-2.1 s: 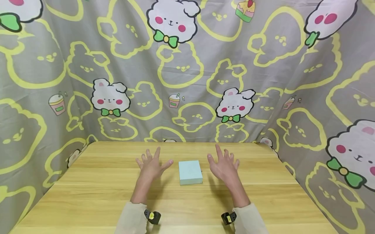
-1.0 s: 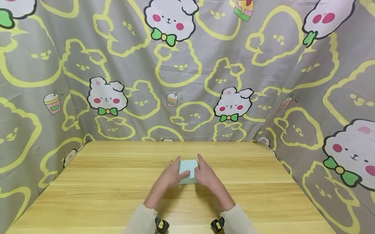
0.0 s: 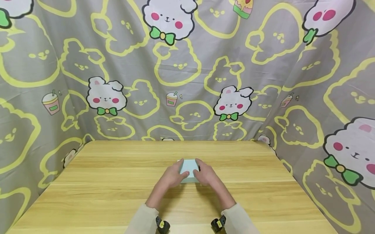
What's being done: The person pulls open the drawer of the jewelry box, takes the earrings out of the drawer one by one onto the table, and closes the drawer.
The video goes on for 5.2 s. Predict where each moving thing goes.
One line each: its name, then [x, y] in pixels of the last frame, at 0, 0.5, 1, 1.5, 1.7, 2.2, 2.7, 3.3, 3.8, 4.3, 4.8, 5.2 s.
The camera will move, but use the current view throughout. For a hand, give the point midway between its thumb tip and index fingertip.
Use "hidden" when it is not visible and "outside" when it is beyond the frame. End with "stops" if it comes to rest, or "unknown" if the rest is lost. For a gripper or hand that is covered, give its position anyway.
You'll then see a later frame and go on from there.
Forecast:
right hand: [195, 165] [195, 166] [201, 163] [199, 170] [199, 171] [199, 173] [199, 173] [201, 172] [206, 173] [210, 173] [213, 174] [213, 173]

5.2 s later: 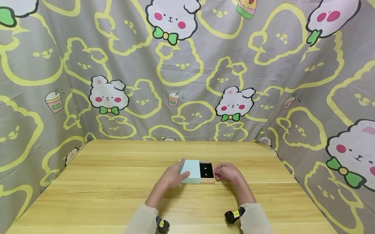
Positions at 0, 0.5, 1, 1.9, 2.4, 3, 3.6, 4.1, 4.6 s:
right hand: [215, 174] [215, 172] [212, 166] [205, 174] stops

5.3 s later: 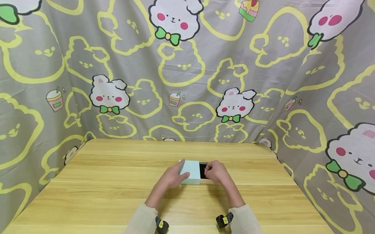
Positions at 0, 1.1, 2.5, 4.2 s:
small stud earring: [206, 173] [213, 171] [222, 176] [221, 175]
right hand: [208, 177] [214, 171] [225, 176] [222, 171]

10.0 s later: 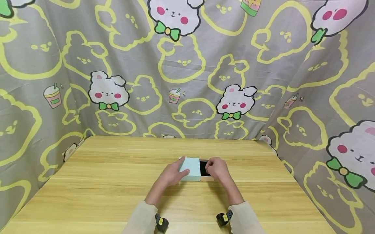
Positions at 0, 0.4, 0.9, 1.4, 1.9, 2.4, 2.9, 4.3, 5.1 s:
small stud earring: [206, 168] [206, 168] [207, 168] [213, 165] [220, 166] [223, 169] [224, 171] [224, 173] hidden
right hand: [208, 171] [208, 171] [208, 169] [215, 166] [221, 166] [226, 170] [227, 172] [226, 174] [217, 165]

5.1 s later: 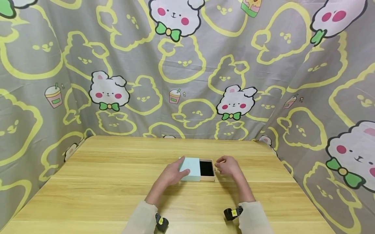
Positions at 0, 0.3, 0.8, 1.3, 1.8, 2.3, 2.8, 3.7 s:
right hand: [217, 165] [214, 167] [214, 168] [211, 167] [205, 166] [203, 167] [200, 168] [200, 168]

